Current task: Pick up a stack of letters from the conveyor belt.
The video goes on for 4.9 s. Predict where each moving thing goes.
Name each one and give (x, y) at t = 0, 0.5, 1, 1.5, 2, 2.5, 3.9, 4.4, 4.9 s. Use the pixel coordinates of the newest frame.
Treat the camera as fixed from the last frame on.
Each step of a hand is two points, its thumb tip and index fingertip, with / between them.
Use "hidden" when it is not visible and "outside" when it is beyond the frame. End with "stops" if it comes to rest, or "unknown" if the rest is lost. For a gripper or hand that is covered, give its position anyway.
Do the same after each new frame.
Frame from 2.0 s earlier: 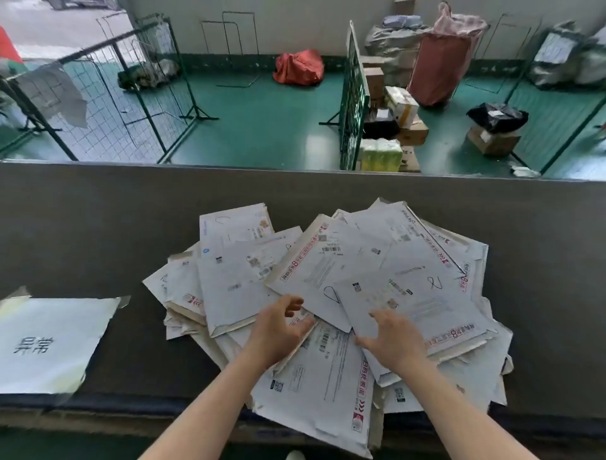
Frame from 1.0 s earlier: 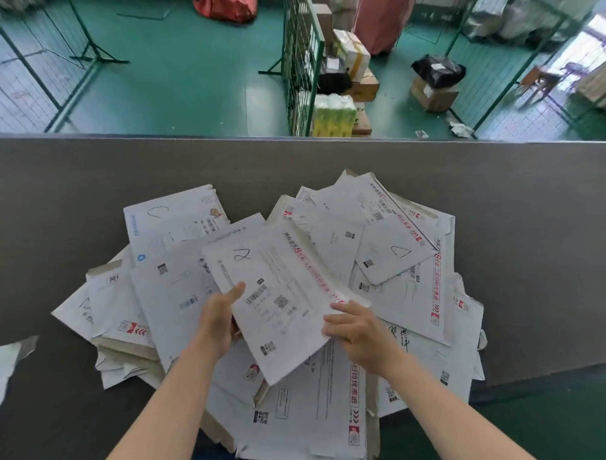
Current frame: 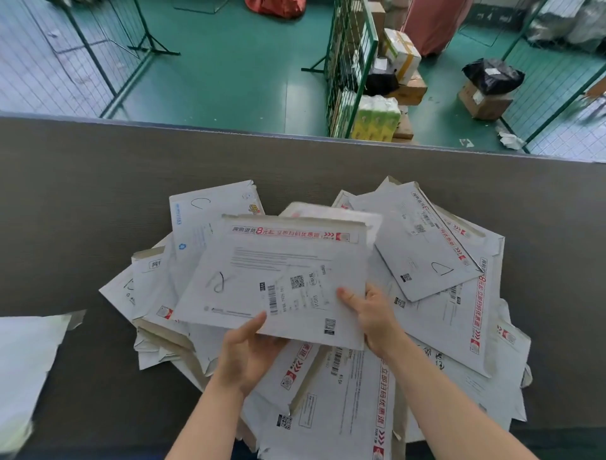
white envelope marked A: (279, 280) (194, 341) (232, 341) (331, 369) (391, 402) (382, 402) (327, 386) (353, 384) (346, 399)
white envelope marked D: (327, 228) (226, 312) (258, 309) (387, 312) (437, 327) (401, 326) hidden hidden hidden
stack of white envelopes: hidden hidden hidden hidden hidden hidden (302, 307) (284, 315) (270, 310)
left hand: (272, 316)/(285, 299) (175, 373)/(159, 364) (206, 372)/(187, 358) (308, 422)/(298, 418) (305, 431)/(304, 432) (266, 397)/(282, 395) (259, 327)/(262, 333) (254, 365)/(257, 353) (225, 380)/(228, 354)
right hand: (336, 291)/(335, 284) (323, 287)/(338, 282) (338, 306)/(335, 297) (377, 355)/(376, 335) (429, 357)/(421, 329) (422, 342)/(414, 324) (381, 366)/(394, 351) (404, 343)/(408, 329) (388, 351)/(399, 343)

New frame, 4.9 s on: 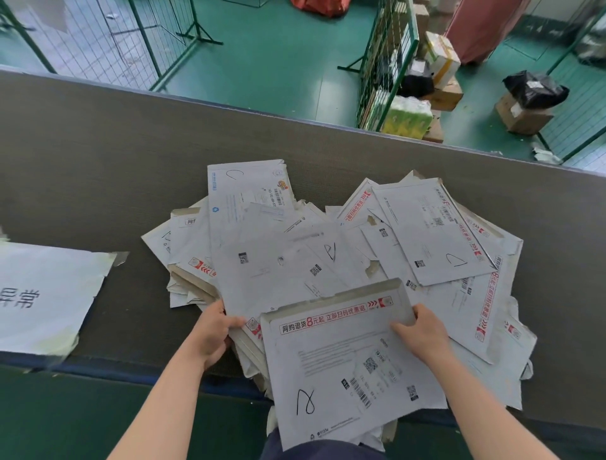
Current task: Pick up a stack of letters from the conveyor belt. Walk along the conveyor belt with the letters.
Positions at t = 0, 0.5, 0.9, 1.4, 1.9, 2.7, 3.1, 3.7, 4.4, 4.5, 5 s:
white envelope marked A: (348, 363) (335, 341) (314, 350) (335, 342) (325, 344) (343, 345) (362, 343) (363, 339) outside outside outside
white envelope marked D: hidden hidden hidden (391, 400) (382, 372) (398, 384) (415, 386) (424, 378) outside outside outside
stack of white envelopes: (289, 270) (284, 282) (291, 275) (307, 296) (310, 309) (319, 311) (336, 310) (327, 303) outside outside outside
smaller white envelope marked D: (432, 230) (432, 230) (432, 230) (432, 230) (403, 266) (443, 338) (450, 339) (450, 339) hidden hidden hidden
left hand: (243, 324)/(247, 303) (222, 353)/(249, 328) (255, 339)/(255, 320) (274, 357)/(268, 336) (277, 377)/(264, 355) (300, 378)/(289, 366) (315, 376)/(309, 361) (303, 382)/(293, 356) outside outside outside
right hand: (394, 324)/(404, 318) (387, 324)/(403, 320) (375, 334)/(388, 334) (427, 287)/(431, 271) (458, 293)/(461, 283) (436, 283)/(433, 283) (422, 281)/(429, 267) (411, 274)/(401, 269) (176, 376)/(174, 363) (86, 417)/(89, 397) outside

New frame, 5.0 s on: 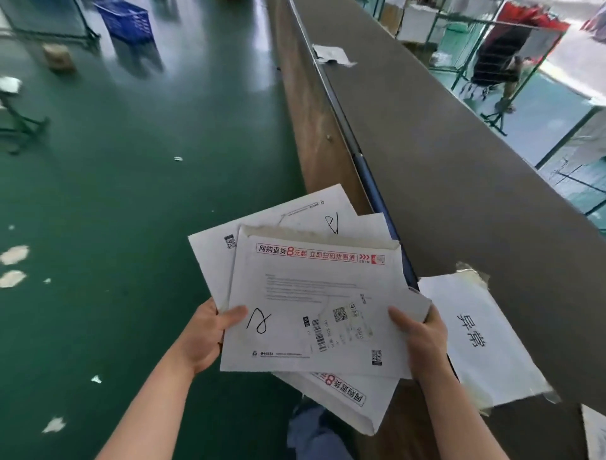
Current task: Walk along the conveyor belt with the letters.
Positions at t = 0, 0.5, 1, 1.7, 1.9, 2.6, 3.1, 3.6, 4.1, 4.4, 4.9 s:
white envelope marked A: (318, 302) (294, 156) (246, 88) (262, 42) (259, 28) (245, 0) outside outside outside outside outside
white envelope marked D: (346, 394) (313, 187) (267, 102) (275, 47) (274, 30) outside outside outside outside outside outside
stack of white envelopes: (289, 237) (277, 94) (218, 34) outside outside outside outside outside outside outside outside
left hand: (246, 306)/(252, 292) (249, 140)/(252, 132) (210, 76)/(209, 71) (236, 26)/(236, 23) (235, 12)/(235, 10) outside outside outside outside outside outside
right hand: (387, 308)/(403, 293) (340, 151)/(353, 132) (281, 76)/(285, 66) (288, 32)/(294, 27) (284, 16)/(288, 9) outside outside outside outside outside outside

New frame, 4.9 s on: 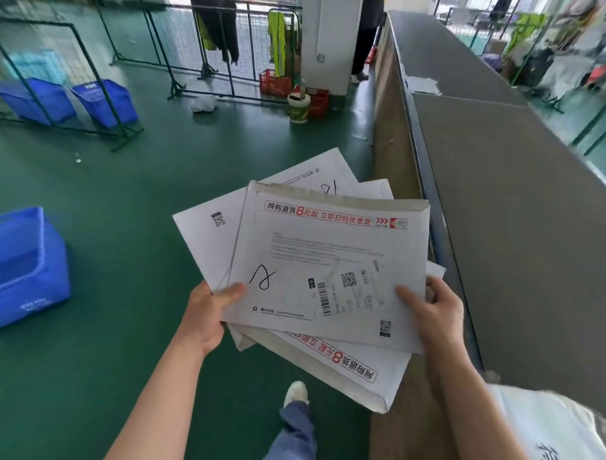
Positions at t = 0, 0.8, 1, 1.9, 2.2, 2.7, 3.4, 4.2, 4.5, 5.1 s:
white envelope marked A: (328, 266) (357, 137) (355, 115) (392, 87) (407, 82) (449, 83) (461, 86) (461, 86) hidden hidden
white envelope marked D: (346, 365) (358, 144) (357, 122) (371, 80) (388, 70) (411, 69) (407, 80) (387, 89) (370, 91) (376, 126)
stack of white envelopes: (279, 194) (323, 89) (322, 71) (357, 56) (381, 46) (414, 54) (422, 74) (419, 82) (399, 90) (408, 133)
left hand: (246, 289)/(243, 276) (326, 103)/(317, 118) (316, 94)/(317, 99) (350, 63)/(352, 66) (374, 52)/(376, 54) (400, 54)/(401, 57) (407, 69)/(407, 72) (416, 76)/(417, 79) (403, 85)/(404, 89) (415, 128)/(415, 134)
right hand: (398, 289)/(406, 283) (392, 124)/(395, 122) (387, 100)/(390, 97) (405, 73)/(407, 73) (417, 73)/(420, 74) (445, 74)/(451, 77) (453, 80)/(454, 90) (390, 88)/(390, 93) (355, 91)/(354, 96) (353, 124)/(351, 125)

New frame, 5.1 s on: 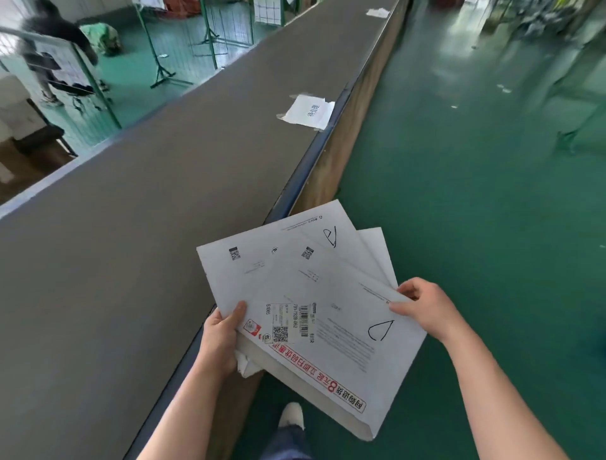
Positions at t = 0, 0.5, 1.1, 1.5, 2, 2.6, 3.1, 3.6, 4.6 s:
white envelope marked D: (327, 330) (390, 189) (427, 93) (408, 58) (436, 38) (441, 25) (444, 5) outside outside
stack of white envelopes: (289, 261) (370, 154) (385, 97) (388, 69) (425, 52) (437, 43) (443, 22) (459, 12) outside
left hand: (246, 304)/(247, 303) (335, 179)/(336, 179) (380, 92)/(377, 97) (391, 62)/(388, 66) (425, 37)/(424, 37) (423, 29)/(420, 30) (424, 12)/(425, 12) outside/(441, 0) outside
right hand: (389, 306)/(395, 295) (444, 202)/(450, 200) (447, 110)/(443, 113) (415, 71)/(417, 77) (451, 72)/(446, 78) (463, 36)/(462, 39) (462, 18)/(467, 13) (469, 13)/(469, 11) outside

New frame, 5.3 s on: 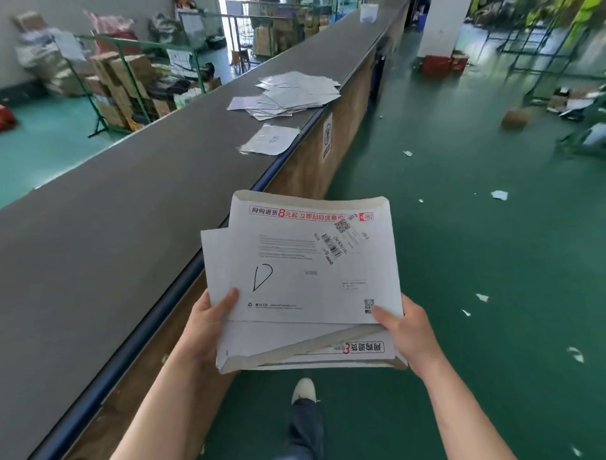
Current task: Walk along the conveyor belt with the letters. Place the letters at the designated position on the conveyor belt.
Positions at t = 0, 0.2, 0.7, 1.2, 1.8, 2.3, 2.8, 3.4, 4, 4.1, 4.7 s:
white envelope marked D: (314, 258) (325, 193) (356, 135) (291, 99) (248, 96) (235, 105) (246, 115) hidden hidden hidden hidden
stack of white envelopes: (294, 332) (310, 255) (340, 177) (297, 131) (267, 123) (260, 128) (268, 138) (288, 227) (254, 395) (224, 443) hidden
left hand: (239, 289)/(239, 285) (271, 225)/(271, 221) (324, 155)/(316, 163) (279, 131)/(270, 129) (250, 117)/(243, 124) (267, 131)/(264, 130) (274, 142)/(271, 141) (320, 236)/(314, 241) (304, 388)/(307, 416) (285, 438)/outside outside
right hand: (372, 305)/(370, 293) (378, 231)/(374, 223) (389, 166)/(386, 162) (323, 112)/(320, 110) (274, 102)/(273, 103) (257, 112)/(255, 108) (256, 124)/(252, 127) (262, 203)/(257, 209) (186, 346)/(193, 347) (155, 381)/(166, 379) outside

